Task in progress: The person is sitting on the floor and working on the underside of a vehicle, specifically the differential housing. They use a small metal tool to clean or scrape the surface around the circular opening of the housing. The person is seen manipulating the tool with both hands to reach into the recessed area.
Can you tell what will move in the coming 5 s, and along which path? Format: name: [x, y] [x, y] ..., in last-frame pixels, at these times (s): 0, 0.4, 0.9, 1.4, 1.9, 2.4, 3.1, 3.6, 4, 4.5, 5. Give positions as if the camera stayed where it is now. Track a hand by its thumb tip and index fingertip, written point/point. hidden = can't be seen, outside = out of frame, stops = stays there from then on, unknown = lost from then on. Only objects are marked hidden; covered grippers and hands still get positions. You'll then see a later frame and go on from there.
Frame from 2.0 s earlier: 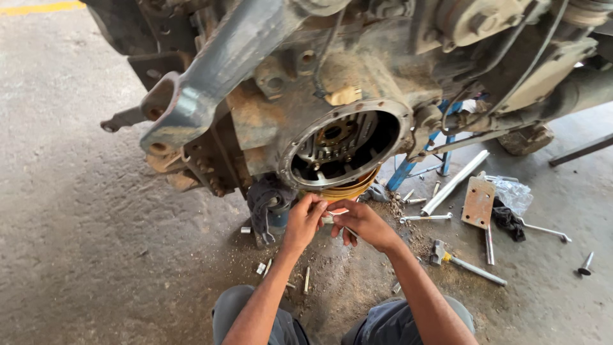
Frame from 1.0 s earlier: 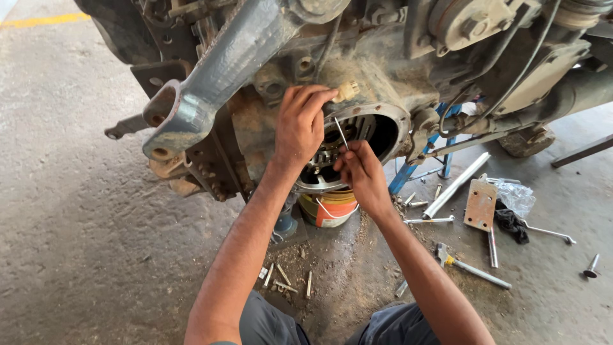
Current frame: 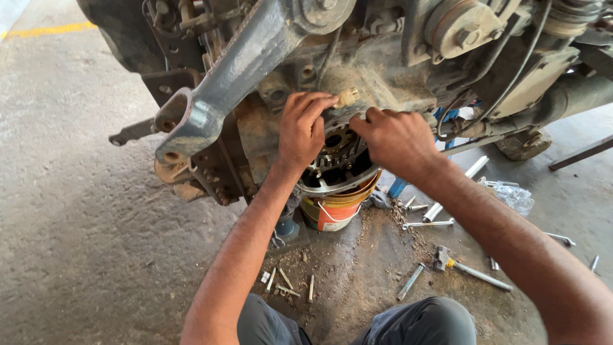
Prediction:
thin metal scraper tool: [347, 131] [345, 132] [343, 132] [337, 134] [338, 133] stops
right hand: [358, 146]/[358, 124] [365, 132]/[358, 127] [348, 141]/[348, 139] [338, 143]/[333, 150] [339, 139]/[336, 140] [338, 135]/[334, 142] [338, 134]/[333, 140] [339, 137]/[335, 138] [333, 139]/[324, 144] [339, 135]/[337, 133] [340, 138]/[336, 138]

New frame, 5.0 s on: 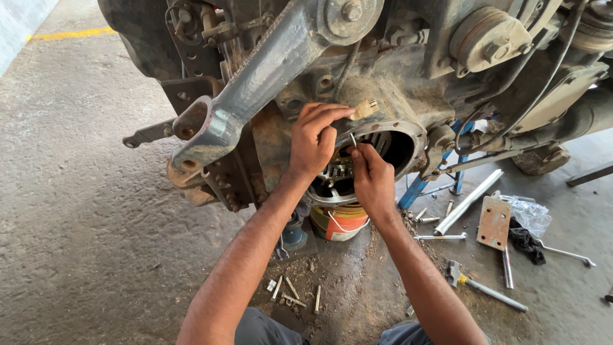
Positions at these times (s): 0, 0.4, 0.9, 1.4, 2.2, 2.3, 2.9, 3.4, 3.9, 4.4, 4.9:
right hand: [356, 151]/[351, 150] [354, 149]/[346, 150] [352, 150]/[348, 149] [349, 149]/[344, 147] [355, 148]/[353, 148] [350, 146]/[348, 148] [351, 146]/[339, 153] [356, 147]/[348, 155] [353, 142]/[346, 154] [355, 138]/[348, 154] [340, 173]/[338, 189]

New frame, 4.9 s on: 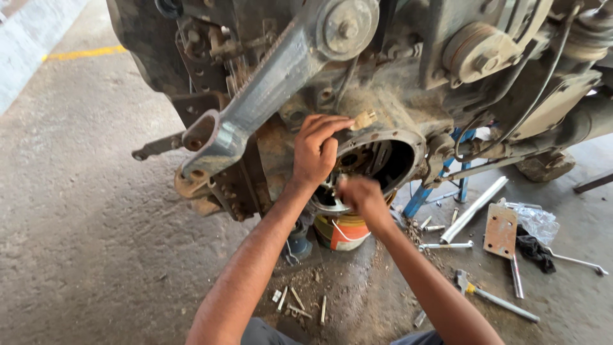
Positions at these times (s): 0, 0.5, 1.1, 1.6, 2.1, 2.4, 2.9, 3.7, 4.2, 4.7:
right hand: [344, 181]/[342, 197] [380, 211]/[366, 197] [380, 157]/[374, 148] [376, 157]/[376, 153] [369, 159]/[368, 154] [370, 161]/[369, 159] [375, 164]/[374, 161] [388, 161]/[383, 152] [381, 159]/[373, 147] [381, 154]/[379, 150]

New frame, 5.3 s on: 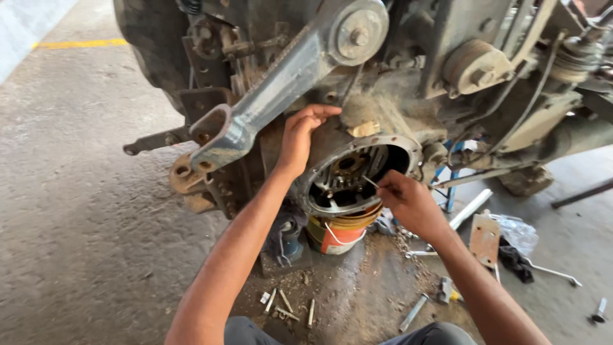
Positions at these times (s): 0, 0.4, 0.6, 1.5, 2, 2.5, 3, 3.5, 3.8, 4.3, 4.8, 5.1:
thin metal scraper tool: [374, 183] [364, 153] [360, 153] [349, 153] [353, 150] [355, 149] [357, 148] [360, 179] [351, 150] hidden hidden hidden
left hand: [315, 120]/[335, 112] [329, 126]/[342, 121] [327, 126]/[342, 120] [322, 126]/[337, 120] [321, 127]/[337, 121] [324, 130]/[340, 124] [318, 119]/[329, 116] [315, 111]/[330, 116] [309, 113]/[326, 130] [317, 118]/[325, 135] [322, 120]/[327, 134] [323, 120]/[330, 131]
right hand: [376, 187]/[379, 187] [373, 161]/[375, 157] [373, 166]/[366, 149] [351, 160]/[348, 162] [354, 155]/[352, 157] [373, 159]/[364, 145] [361, 155]/[363, 152] [357, 152]/[352, 152] [353, 154]/[351, 155] [371, 158]/[366, 146] [364, 150]/[361, 148] [379, 162]/[378, 151]

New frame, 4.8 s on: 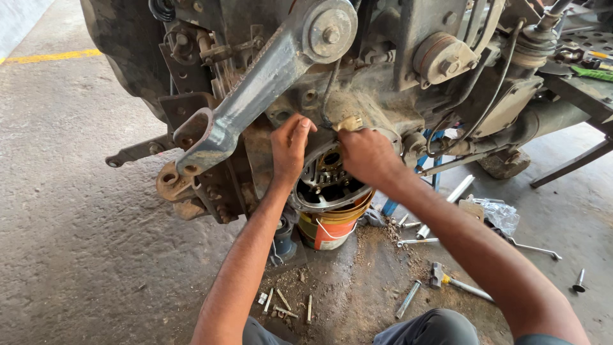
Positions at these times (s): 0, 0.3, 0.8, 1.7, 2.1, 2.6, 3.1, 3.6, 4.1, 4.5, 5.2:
thin metal scraper tool: hidden hidden [366, 157] [359, 158] [357, 166] [363, 160] [362, 160] [366, 157] [375, 152] [371, 156] [371, 159]
left hand: [306, 120]/[312, 133] [307, 119]/[315, 129] [314, 119]/[322, 117] [320, 127]/[329, 118] stops
right hand: [349, 146]/[345, 144] [364, 156]/[362, 146] [376, 163]/[383, 160] [372, 167]/[371, 161] [348, 162]/[343, 151] [364, 161]/[359, 153] [360, 162]/[356, 154] [370, 155]/[365, 152] [375, 150]/[369, 148] [372, 155]/[365, 149] [378, 162]/[366, 154]

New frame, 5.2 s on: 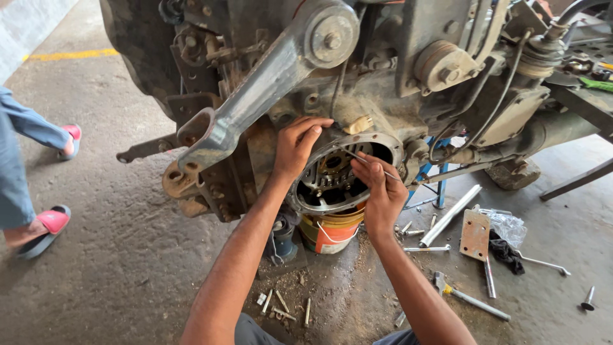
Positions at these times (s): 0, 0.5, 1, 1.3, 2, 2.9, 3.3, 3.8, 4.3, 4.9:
thin metal scraper tool: [372, 165] [390, 242] [396, 221] [410, 212] [390, 151] [395, 155] [375, 154] [365, 176] [374, 164] [371, 155]
left hand: [319, 127]/[329, 120] [333, 128]/[338, 117] [375, 120]/[376, 103] [387, 116]/[381, 106] [388, 111]/[384, 108] [392, 105]/[379, 110] [389, 105]/[378, 109] stops
right hand: [378, 167]/[367, 159] [387, 215]/[383, 206] [403, 218]/[390, 216] [401, 206]/[394, 200] [382, 145]/[385, 146] [394, 149]/[388, 151] [384, 159]/[379, 157] [375, 167]/[367, 148] [377, 161]/[370, 159] [374, 152]/[367, 156]

